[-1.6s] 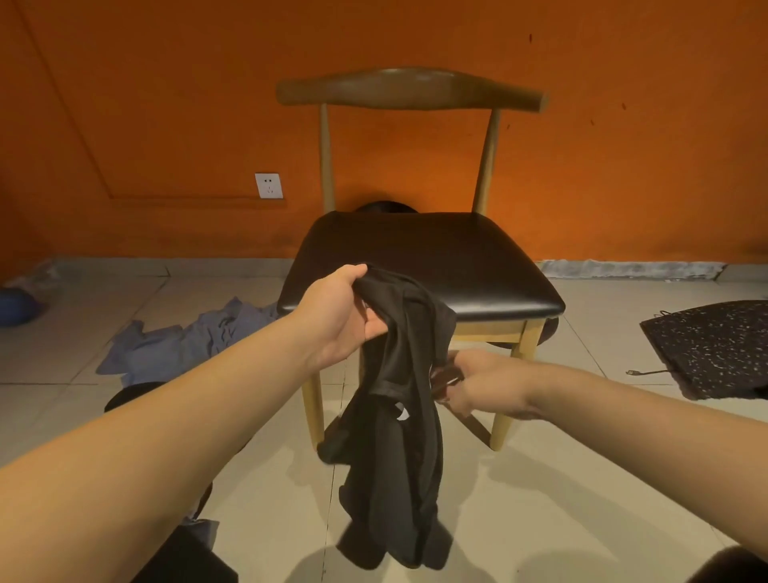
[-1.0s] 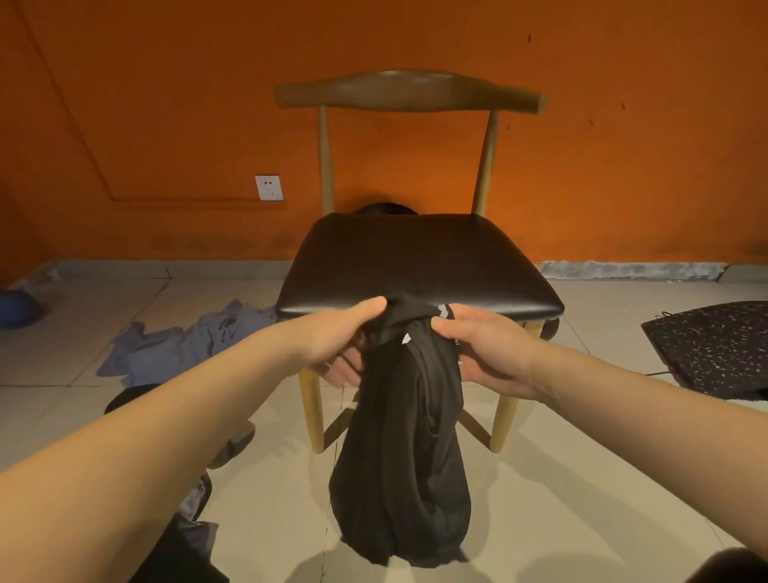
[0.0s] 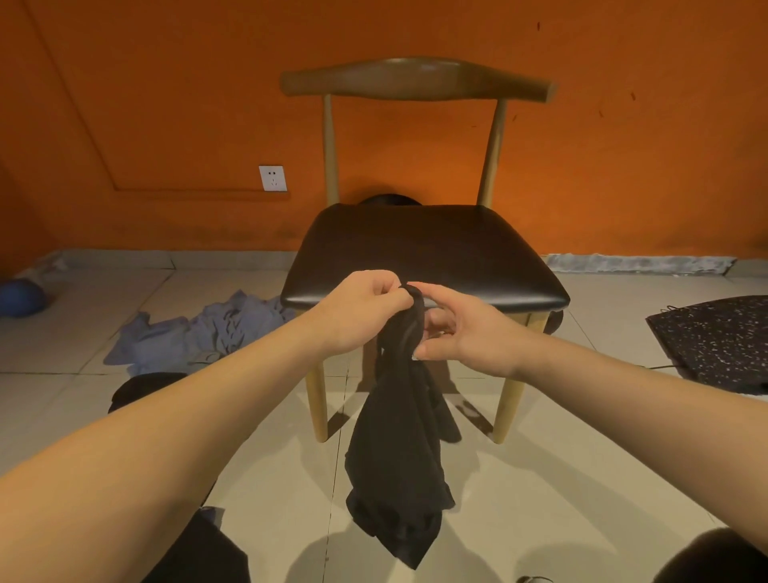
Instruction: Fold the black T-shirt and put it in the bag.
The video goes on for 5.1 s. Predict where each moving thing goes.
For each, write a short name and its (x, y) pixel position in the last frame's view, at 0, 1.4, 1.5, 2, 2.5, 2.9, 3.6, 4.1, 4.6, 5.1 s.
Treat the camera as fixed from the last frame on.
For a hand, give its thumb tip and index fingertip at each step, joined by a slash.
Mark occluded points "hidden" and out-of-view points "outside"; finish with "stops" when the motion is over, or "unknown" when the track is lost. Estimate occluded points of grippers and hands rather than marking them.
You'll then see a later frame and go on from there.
black T-shirt: (400, 433) (420, 402) (417, 404) (413, 415) (417, 412) (425, 409) (429, 408) (415, 406) (426, 410) (419, 405)
left hand: (412, 292)/(399, 311) (348, 330)/(351, 325) (335, 318)/(339, 310) (388, 282)/(390, 288) (391, 357)/(393, 342) (389, 341)/(374, 343) (403, 309)/(398, 326) (373, 292)/(366, 310) (423, 336)/(417, 319) (352, 327)/(371, 315)
right hand: (411, 354)/(402, 289) (522, 302)/(498, 281) (524, 299)/(503, 288) (406, 326)/(420, 321) (433, 325)/(429, 327) (451, 307)/(464, 318) (430, 317)/(436, 300) (445, 315)/(436, 312) (438, 310)/(423, 311) (438, 310)/(435, 318)

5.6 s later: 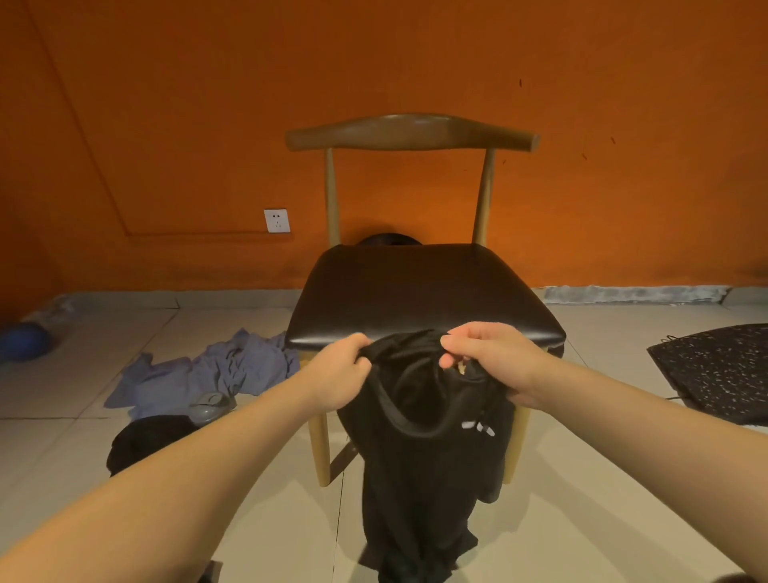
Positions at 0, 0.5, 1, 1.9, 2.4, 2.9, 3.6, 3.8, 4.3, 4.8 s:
black T-shirt: (424, 451) (395, 444) (395, 445) (391, 447) (411, 428) (430, 395) (423, 317) (426, 317) (428, 319) (432, 324)
left hand: (369, 355)/(376, 365) (317, 322)/(319, 338) (331, 330)/(311, 340) (306, 326)/(304, 327) (322, 290)/(301, 311) (299, 251)/(293, 246) (324, 202)/(314, 205) (336, 209)/(327, 209) (367, 243)/(345, 214) (361, 242)/(351, 230)
right hand: (440, 341)/(438, 357) (475, 385)/(476, 380) (490, 353)/(481, 353) (506, 325)/(502, 325) (531, 279)/(539, 302) (576, 262)/(573, 262) (526, 202)/(526, 203) (509, 202)/(506, 206) (485, 216)/(483, 223) (465, 245)/(465, 225)

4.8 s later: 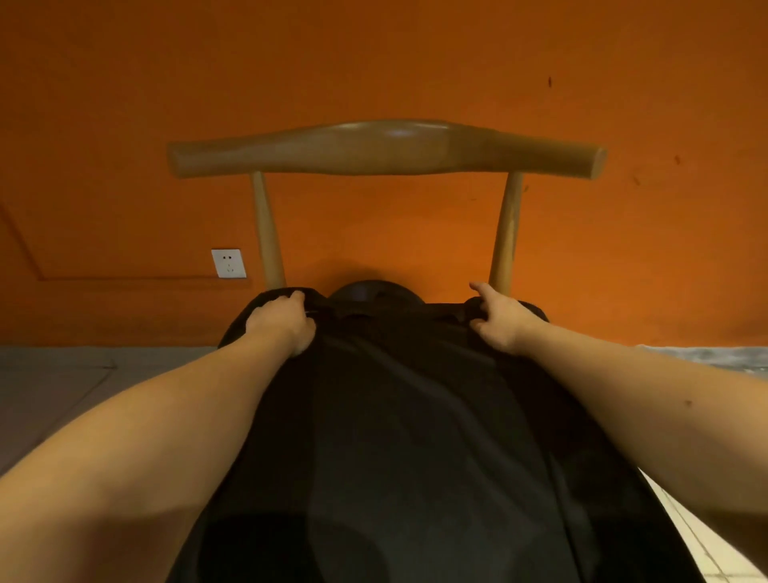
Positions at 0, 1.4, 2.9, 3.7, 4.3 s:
black T-shirt: (420, 457) (392, 528) (435, 542) (429, 524) (440, 541)
left hand: (311, 316)/(300, 293) outside/(470, 562) outside (748, 575)/(702, 569) outside
right hand: (475, 323)/(474, 289) outside (610, 437)/(641, 459) (622, 410)/(640, 426) (622, 425)/(618, 414)

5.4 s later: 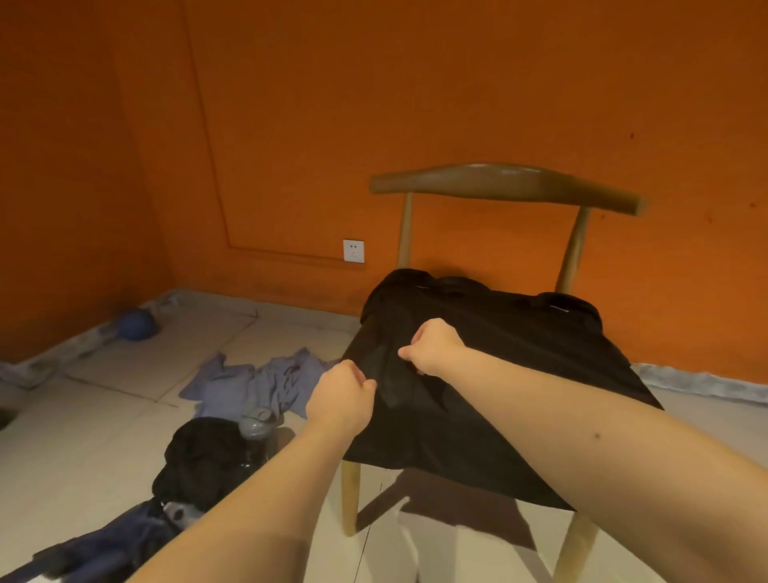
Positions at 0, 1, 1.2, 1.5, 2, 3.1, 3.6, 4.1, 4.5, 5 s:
black T-shirt: (486, 387) (478, 398) (484, 388) (493, 387) (502, 389) (495, 406) (494, 402) (458, 387) (447, 379) (441, 379)
left hand: (369, 374)/(361, 379) (356, 386)/(341, 407) (338, 372)/(340, 390) (338, 364)/(346, 380) (328, 371)/(339, 386) (355, 385)/(334, 403) (328, 406)/(324, 419) (353, 312)/(349, 329) (366, 304)/(362, 301) (366, 296)/(360, 307)
right hand: (400, 347)/(411, 346) (395, 370)/(402, 358) (396, 368)/(401, 362) (404, 382)/(410, 370) (420, 368)/(423, 374) (351, 449)/(355, 444) (363, 460)/(386, 461) (386, 290)/(381, 293) (376, 293)/(380, 288) (385, 277)/(383, 268)

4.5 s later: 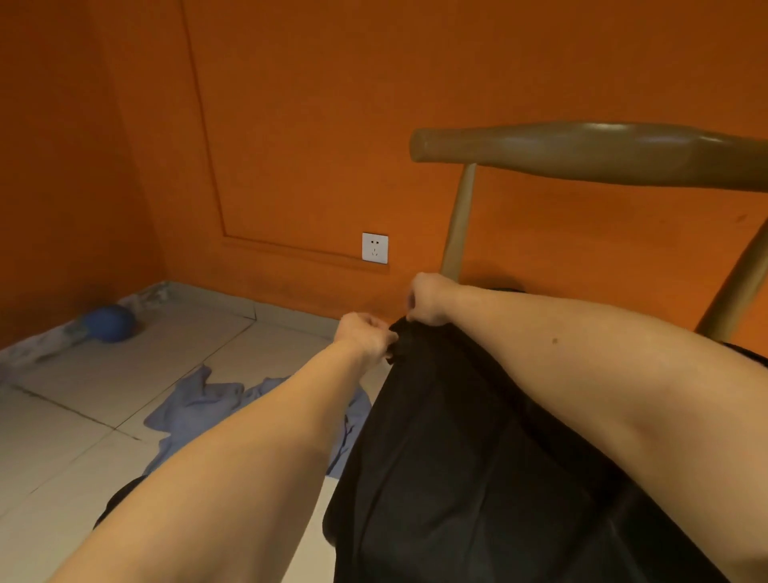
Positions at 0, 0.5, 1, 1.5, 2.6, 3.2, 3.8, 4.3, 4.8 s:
black T-shirt: (522, 475) (512, 473) (503, 463) (550, 491) outside outside outside outside outside
left hand: (392, 336)/(387, 333) (393, 325)/(383, 341) (376, 311)/(367, 301) (416, 362)/(398, 373) outside outside outside unknown
right hand: (407, 318)/(413, 309) (422, 294)/(419, 279) (443, 304)/(442, 292) (436, 320)/(425, 316) outside outside outside outside outside

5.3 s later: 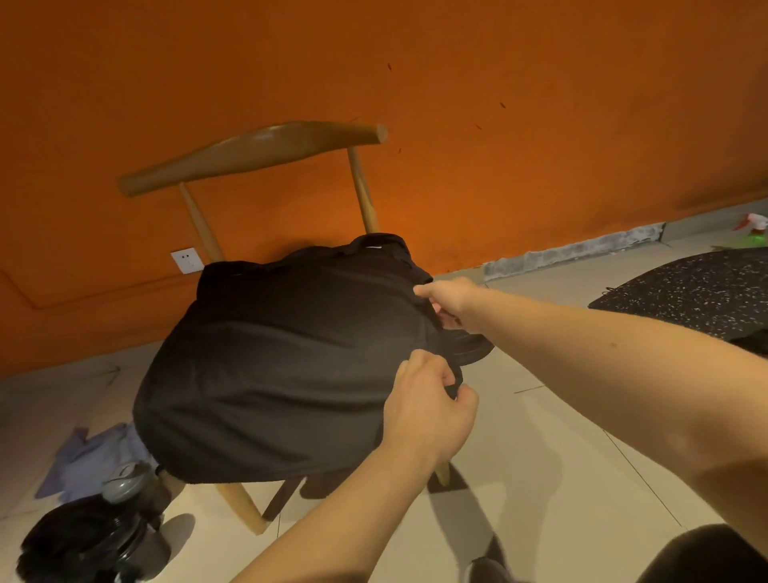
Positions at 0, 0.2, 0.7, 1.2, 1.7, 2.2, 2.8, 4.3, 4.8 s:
black T-shirt: (302, 364) (305, 361) (305, 358) (296, 360) (280, 354) (277, 356) (264, 359) (256, 388) (241, 402)
left hand: (462, 383)/(452, 386) (462, 380)/(450, 384) (433, 376)/(421, 379) (395, 370)/(404, 363) (331, 430)/(332, 428) (312, 436)/(318, 430) (267, 421)/(272, 421) (147, 438)/(144, 452) (142, 454)/(129, 455)
right hand: (417, 293)/(427, 302) (399, 278)/(408, 289) (404, 276)/(403, 282) (384, 256)/(382, 251) (327, 271)/(332, 249) (304, 260)/(326, 264) (291, 291)/(285, 295) (139, 389)/(143, 379) (152, 362)/(161, 346)

